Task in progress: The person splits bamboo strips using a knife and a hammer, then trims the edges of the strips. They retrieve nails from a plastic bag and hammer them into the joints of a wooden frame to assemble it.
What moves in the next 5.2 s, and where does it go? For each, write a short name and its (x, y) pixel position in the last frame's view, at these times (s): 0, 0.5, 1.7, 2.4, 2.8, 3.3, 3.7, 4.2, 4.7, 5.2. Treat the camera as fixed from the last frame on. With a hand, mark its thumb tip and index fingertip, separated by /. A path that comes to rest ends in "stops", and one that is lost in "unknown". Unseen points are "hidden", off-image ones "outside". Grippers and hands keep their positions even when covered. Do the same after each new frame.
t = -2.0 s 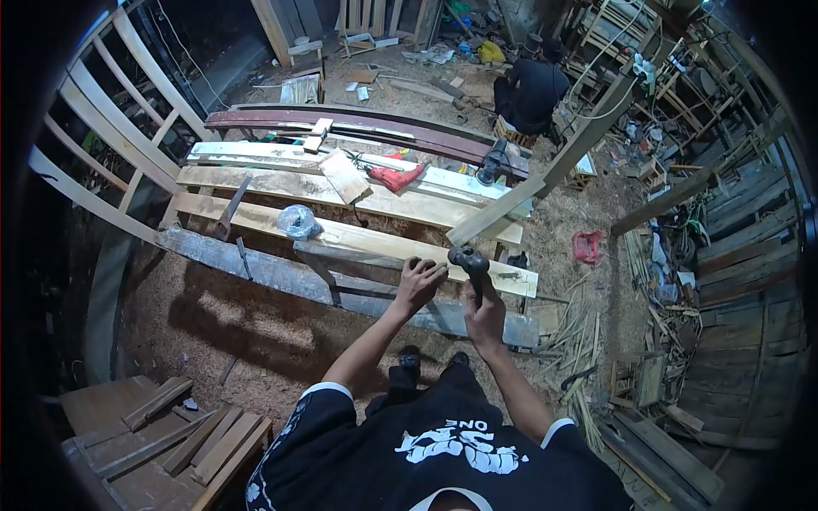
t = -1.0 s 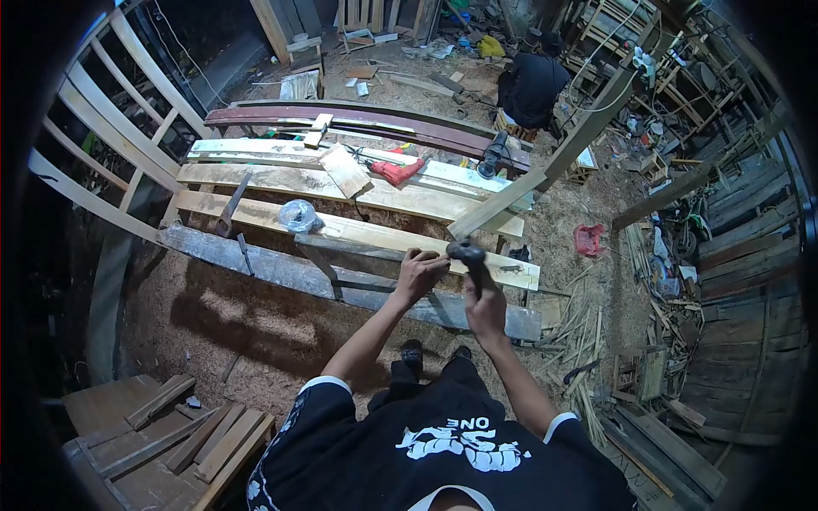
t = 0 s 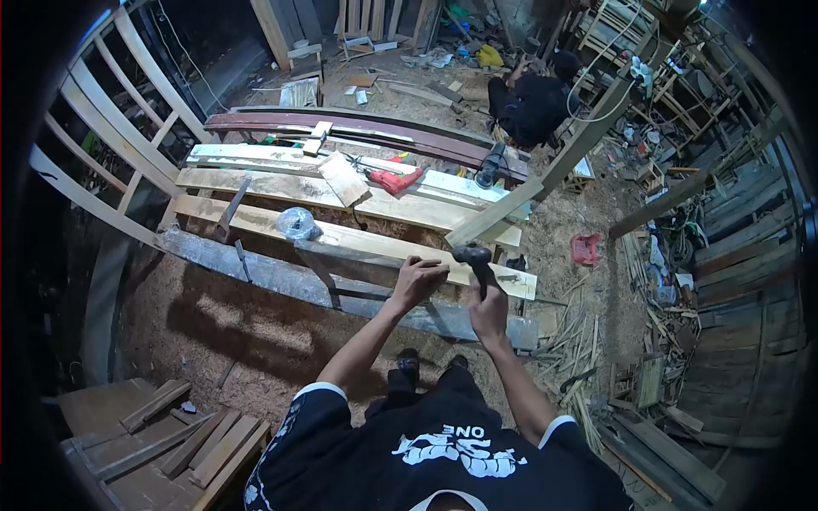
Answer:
ball-peen hammer: (478, 267) (478, 261) (476, 271) (478, 261) (477, 271) (476, 276) (466, 278) (488, 286) (484, 270) (473, 259)
left hand: (445, 277)/(447, 270) (445, 270)/(446, 262) (440, 272)/(446, 268) (424, 275)/(426, 260) (420, 275)/(425, 263) (421, 263)/(426, 253) (424, 266)/(428, 251) (448, 271)/(447, 265) stops
right hand: (474, 275)/(478, 269) (472, 272)/(475, 265) (470, 280)/(475, 267) (469, 270)/(473, 267) (472, 278)/(477, 272) (473, 289)/(476, 277) (461, 290)/(466, 279) (483, 292)/(484, 290) (477, 278)/(481, 270) (469, 264)/(474, 257)

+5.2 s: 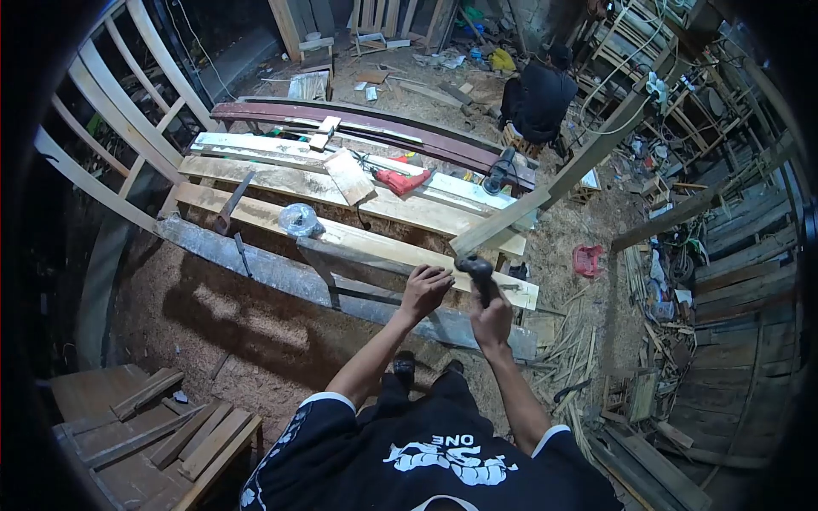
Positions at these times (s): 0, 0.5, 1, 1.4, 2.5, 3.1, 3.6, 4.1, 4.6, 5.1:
ball-peen hammer: (481, 278) (485, 289) (490, 275) (505, 274) (479, 289) (490, 252) (486, 275) (496, 301) (473, 293) (483, 292)
rectangular wooden frame: (374, 276) (374, 278) (374, 280) (375, 278) (372, 275) (373, 274) (371, 280) (378, 271) (415, 267) (427, 285)
left hand: (450, 283)/(450, 278) (449, 288)/(452, 280) (449, 289)/(451, 282) (446, 288)/(451, 274) (420, 279)/(423, 266) (419, 281)/(423, 268) (415, 290)/(420, 275) (420, 277)/(423, 263) (444, 283)/(444, 271) (466, 310)/(468, 300)
right hand: (477, 284)/(482, 276) (480, 299)/(483, 290) (483, 284)/(487, 275) (497, 279)/(498, 273) (472, 292)/(477, 300) (479, 252)/(483, 247) (472, 277)/(480, 277) (495, 303)/(505, 296) (472, 293)/(480, 285) (491, 291)/(486, 292)

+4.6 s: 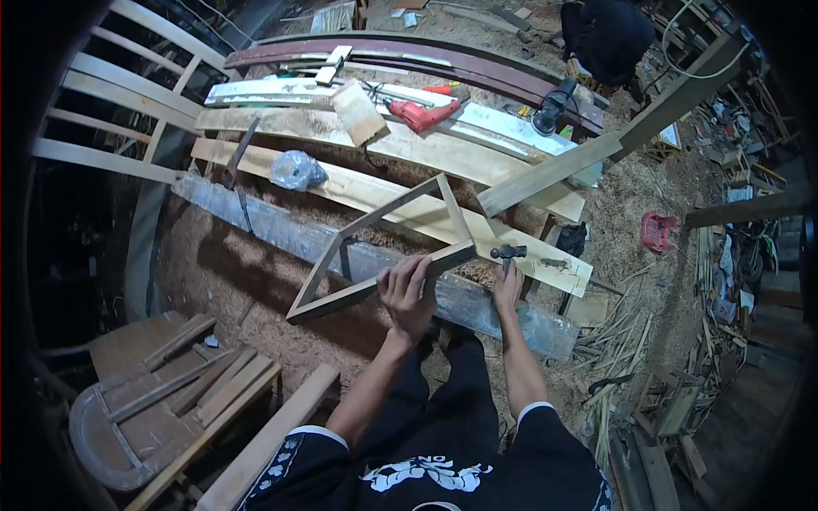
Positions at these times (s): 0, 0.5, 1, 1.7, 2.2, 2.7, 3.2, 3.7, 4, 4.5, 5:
ball-peen hammer: (507, 263) (512, 273) (513, 280) (498, 282) stops
rectangular wooden frame: (385, 250) (420, 266) (427, 266) (435, 263) (428, 263) (368, 264) (302, 260) (338, 253) (358, 260) (366, 265) (361, 268)
small metal nail: hidden hidden hidden hidden hidden (475, 262) (402, 276) (438, 293) (459, 308) stops
left hand: (431, 274)/(427, 259) (474, 305)/(475, 294) (485, 300)/(484, 291) (488, 305)/(490, 290) (488, 307)/(489, 292) (446, 301)/(449, 279) (382, 299)/(388, 269) (419, 310)/(431, 284) (442, 314)/(453, 295) (454, 309)/(461, 284) (450, 308)/(458, 285)
right hand: (500, 269)/(513, 258) (514, 283)/(509, 280) (516, 309)/(517, 309) (546, 304)/(554, 299) (535, 268)/(538, 265) (488, 263)/(483, 257) (405, 279)/(407, 271) (449, 300)/(452, 292) (469, 313)/(472, 307) (482, 313)/(483, 305) (475, 308)/(475, 301)

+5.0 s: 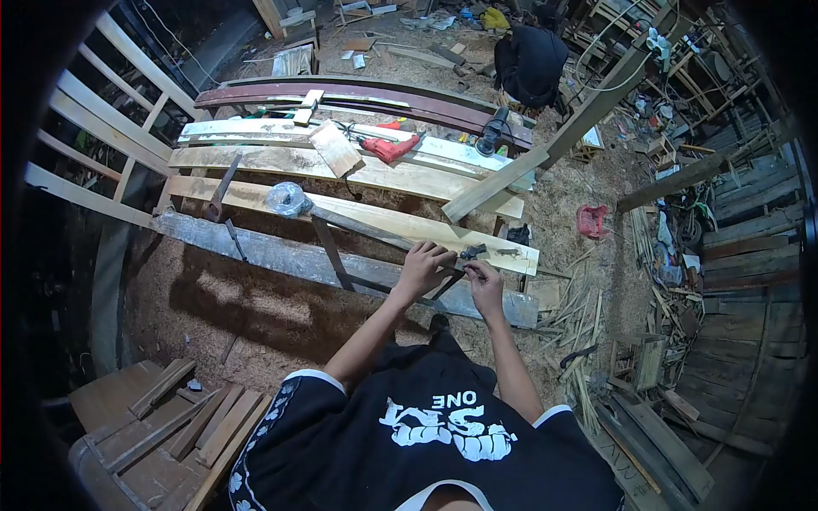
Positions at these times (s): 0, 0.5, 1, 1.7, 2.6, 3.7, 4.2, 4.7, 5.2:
ball-peen hammer: (456, 275) (456, 275) (456, 275) (476, 268) (507, 296) (479, 304) (494, 303) (476, 307) (483, 306)
rectangular wooden frame: (383, 254) (381, 253) (377, 257) (412, 244) (389, 266) (381, 262) (381, 269) stops
small metal nail: (459, 270) (457, 269) (465, 270) (466, 250) (464, 269) hidden hidden hidden hidden
left hand: (450, 272)/(454, 254) (451, 272)/(455, 252) (460, 280)/(463, 270) (461, 255)/(467, 245) (457, 278)/(461, 272) (457, 286)/(458, 277) (439, 288)/(449, 274) (441, 283)/(448, 269) (453, 294)/(458, 287)
right hand: (467, 268)/(466, 264) (465, 269)/(465, 265) (465, 279)/(466, 272) (470, 285)/(484, 274) (505, 305)/(506, 302) (476, 320)/(482, 315) (484, 324)/(488, 320) (473, 326)/(481, 320) (477, 322)/(485, 319)

